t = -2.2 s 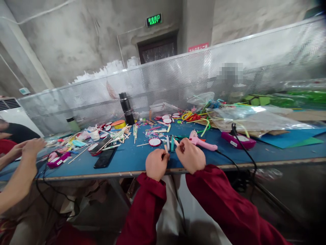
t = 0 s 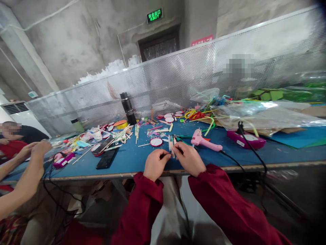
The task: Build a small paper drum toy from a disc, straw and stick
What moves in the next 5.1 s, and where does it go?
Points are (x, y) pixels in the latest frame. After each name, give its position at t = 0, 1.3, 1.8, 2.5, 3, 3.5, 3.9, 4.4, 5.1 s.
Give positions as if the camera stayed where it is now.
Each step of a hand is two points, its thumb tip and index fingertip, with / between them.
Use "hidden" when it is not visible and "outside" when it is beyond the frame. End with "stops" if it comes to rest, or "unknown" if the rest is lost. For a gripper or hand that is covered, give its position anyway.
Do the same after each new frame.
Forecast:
cream straw piece: (172, 149) (171, 147) (171, 148) (170, 148) (175, 144) (173, 138) (168, 131) hidden hidden
left hand: (171, 155)/(171, 156) (147, 138)/(147, 140) (149, 137)/(148, 140) (149, 136)/(150, 138) (156, 142)/(159, 139) (162, 139)/(161, 139) (157, 134)/(156, 134) (160, 137)/(157, 137) (159, 136)/(156, 137)
right hand: (174, 147)/(175, 152) (174, 150)/(174, 152) (173, 150)/(173, 151) (172, 149)/(173, 152) (176, 145)/(177, 148) (174, 140)/(174, 143) (169, 135)/(170, 136) (165, 138)/(164, 137) (165, 141)/(163, 138)

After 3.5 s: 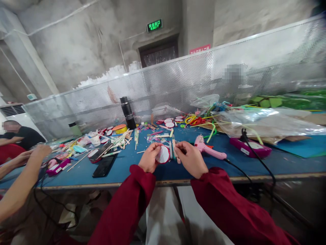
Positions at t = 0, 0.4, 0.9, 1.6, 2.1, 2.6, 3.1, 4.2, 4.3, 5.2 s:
white paper disc with red rim: (162, 154) (158, 146) (161, 150) (160, 149) stops
cream straw piece: (174, 145) (169, 137) hidden hidden hidden hidden hidden hidden hidden hidden
left hand: (163, 145)/(161, 145) (157, 141)/(156, 140) (160, 144)/(157, 143) (159, 143)/(157, 143) (160, 143)/(157, 145) (160, 143)/(160, 141) (160, 143)/(159, 142) (157, 142)/(161, 143) (157, 142)/(161, 143) (154, 141)/(158, 140)
right hand: (175, 147)/(176, 150) (170, 141)/(171, 143) (166, 145)/(165, 144) (166, 147)/(163, 145) (166, 150)/(161, 146) (165, 151)/(161, 147) (167, 147)/(161, 146) (166, 145)/(169, 147) stops

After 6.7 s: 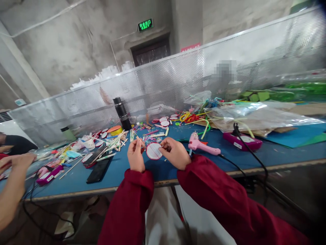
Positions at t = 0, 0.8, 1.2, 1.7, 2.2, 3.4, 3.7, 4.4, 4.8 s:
pink hot glue gun: (201, 146) (201, 146) (200, 145) (197, 142) (217, 131) (184, 152) (182, 152) stops
cream straw piece: (140, 142) (141, 141) (139, 141) (139, 140) (145, 139) (160, 144) stops
left hand: (141, 140)/(141, 141) (145, 142)/(141, 140) (142, 141)/(139, 141) (142, 141)/(143, 142) (149, 141)/(150, 143) (164, 148)/(167, 149) (165, 150)/(169, 148) stops
right hand: (160, 149)/(162, 147) (170, 147)/(171, 150) (207, 148)/(206, 144) (204, 146)/(202, 139) (213, 139)/(215, 136) (182, 160)/(178, 158) (181, 161)/(185, 172) stops

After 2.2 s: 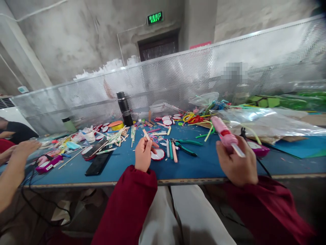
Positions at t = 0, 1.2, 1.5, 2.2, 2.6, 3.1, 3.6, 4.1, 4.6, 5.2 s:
pink hot glue gun: (224, 134) (187, 153) (185, 152) (184, 152) (183, 152) (182, 152) (182, 153) (182, 153) (183, 155) (184, 156)
cream straw piece: (147, 136) (162, 142) (163, 142) (164, 143) (164, 143) (163, 142) stops
left hand: (152, 139)/(153, 140) (166, 147)/(170, 148) (168, 149)/(171, 148) (168, 150)/(171, 147) (168, 150)/(171, 147) (168, 149)/(169, 146) (167, 149)/(170, 146) (167, 149)/(169, 146) (166, 149)/(168, 145) (165, 149)/(167, 144)
right hand: (219, 142)/(221, 139) (184, 161)/(180, 158) (183, 161)/(186, 173) (182, 160)/(186, 172) (181, 160)/(186, 173) (181, 161)/(184, 172) (181, 161)/(186, 174) (182, 162)/(187, 176) (182, 164)/(181, 168) (183, 165)/(187, 175)

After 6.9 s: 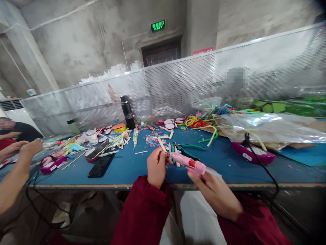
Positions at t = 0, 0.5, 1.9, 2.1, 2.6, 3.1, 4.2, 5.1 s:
pink hot glue gun: (188, 162) (190, 161) (206, 148) (204, 150) (204, 152) (226, 155) stops
cream straw piece: (162, 146) (163, 146) (166, 147) (166, 148) (166, 148) (168, 149) (174, 153) (179, 145)
left hand: (165, 150)/(169, 148) (166, 151)/(170, 150) (168, 153)/(171, 154) (168, 153)/(172, 154) (168, 152)/(172, 155) (168, 153)/(172, 156) (175, 157)/(176, 161) (157, 147)/(162, 153)
right hand: (189, 171)/(185, 172) (191, 171)/(185, 170) (212, 151)/(205, 144) (210, 152)/(203, 146) (214, 156)/(210, 150) (185, 147)/(181, 149) (174, 144)/(172, 148) (181, 138)/(179, 139)

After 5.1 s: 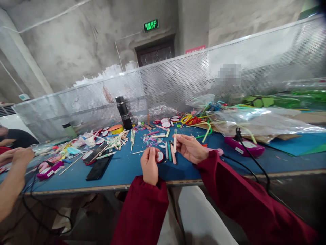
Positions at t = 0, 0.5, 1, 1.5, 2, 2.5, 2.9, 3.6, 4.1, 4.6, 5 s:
white paper disc with red rim: (159, 157) (159, 157) (159, 157) (155, 151) (155, 151) (173, 160) (176, 160) (177, 158) stops
left hand: (153, 147)/(159, 152) (155, 147)/(160, 152) (158, 158)/(147, 148) (159, 158)/(150, 145) (151, 148)/(149, 143) (165, 156)/(165, 155) (168, 157)/(169, 155) stops
right hand: (176, 136)/(175, 137) (177, 139)/(179, 143) (177, 139)/(176, 140) (177, 138)/(175, 140) (175, 139)/(175, 142) (172, 142)/(173, 145) (172, 144)/(173, 148) stops

